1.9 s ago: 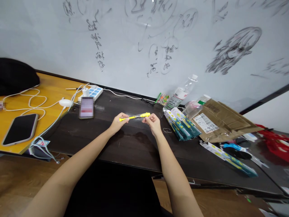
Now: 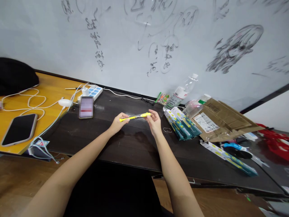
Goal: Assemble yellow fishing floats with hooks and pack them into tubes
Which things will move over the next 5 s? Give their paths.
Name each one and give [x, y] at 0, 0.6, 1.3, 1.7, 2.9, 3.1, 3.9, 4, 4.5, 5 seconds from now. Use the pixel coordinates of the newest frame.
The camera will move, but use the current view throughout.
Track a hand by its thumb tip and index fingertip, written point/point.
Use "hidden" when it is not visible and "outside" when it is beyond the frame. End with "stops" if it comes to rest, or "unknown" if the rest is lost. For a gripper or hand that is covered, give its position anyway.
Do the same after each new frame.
left hand: [130, 120]/[128, 119] [130, 120]/[128, 118] [130, 120]/[128, 118] [129, 120]/[128, 118] [130, 120]/[128, 118] [130, 120]/[128, 118] [130, 120]/[128, 118] [130, 120]/[128, 118] [133, 130]/[133, 125] [136, 124]/[139, 116]
right hand: [148, 116]/[150, 111] [148, 116]/[150, 114] [148, 116]/[149, 114] [148, 116]/[149, 112] [148, 116]/[150, 111] [148, 116]/[149, 111] [148, 116]/[151, 115] [148, 116]/[150, 112] [147, 116]/[148, 111] [140, 120]/[140, 116]

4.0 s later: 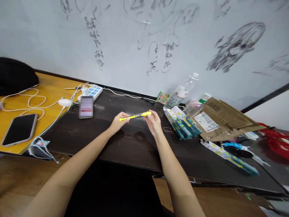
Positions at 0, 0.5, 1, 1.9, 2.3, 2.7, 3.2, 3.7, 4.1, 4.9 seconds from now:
yellow fishing float rig: [135, 116] [138, 120] [135, 121] [129, 116] [125, 125] [125, 125] [123, 126] [124, 125] [125, 125] [129, 124]
small metal wire ring: [168, 129] [168, 129] [168, 129] [168, 129] [159, 127] [150, 126] [131, 126] [130, 128] [133, 122] hidden
left hand: [130, 120]/[128, 118] [133, 129]/[134, 125] [136, 124]/[140, 115] [130, 119]/[129, 116] [131, 118]/[130, 118] [129, 119]/[130, 120] [132, 123]/[130, 121] [132, 122]/[129, 120] [132, 120]/[132, 120] [132, 125]/[132, 126]
right hand: [148, 115]/[150, 112] [147, 116]/[148, 111] [140, 120]/[140, 115] [148, 115]/[146, 114] [164, 130]/[166, 130] [149, 124]/[151, 124] [135, 120]/[137, 123] [131, 124]/[133, 130] [135, 122]/[133, 124] [134, 122]/[133, 124]

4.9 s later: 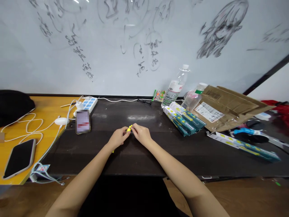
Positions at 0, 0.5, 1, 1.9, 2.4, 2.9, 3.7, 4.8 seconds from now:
yellow fishing float rig: [127, 131] [130, 129] [130, 129] [124, 135] [125, 136] [123, 136] [123, 136] [127, 136]
left hand: [130, 132]/[131, 132] [131, 129]/[130, 130] [132, 130]/[129, 130] [131, 123]/[130, 129] [131, 124]/[132, 133] [130, 125]/[132, 131] [130, 124]/[132, 131] [135, 129]/[136, 133]

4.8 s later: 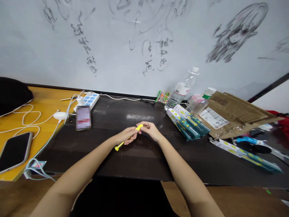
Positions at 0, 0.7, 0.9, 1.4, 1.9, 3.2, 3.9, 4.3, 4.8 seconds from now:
yellow fishing float rig: [130, 136] [131, 134] [131, 132] [143, 126] [147, 124] [155, 126] [155, 125] [144, 125] [137, 126]
small metal wire ring: hidden hidden [138, 127] [145, 122] [152, 116] [157, 120] [157, 121] [149, 122] [140, 126]
left hand: [138, 130]/[140, 134] [138, 129]/[137, 130] [135, 125]/[134, 124] [142, 132]/[141, 128] [145, 138]/[144, 132] [150, 159]/[147, 159] [150, 151]/[148, 153] [141, 134]/[140, 124] [139, 131]/[137, 123]
right hand: [140, 128]/[137, 126] [142, 123]/[138, 122] [140, 124]/[139, 120] [149, 117]/[145, 117] [150, 116]/[146, 115] [163, 112]/[155, 115] [160, 113]/[153, 116] [150, 118]/[142, 120] [197, 134]/[199, 131]

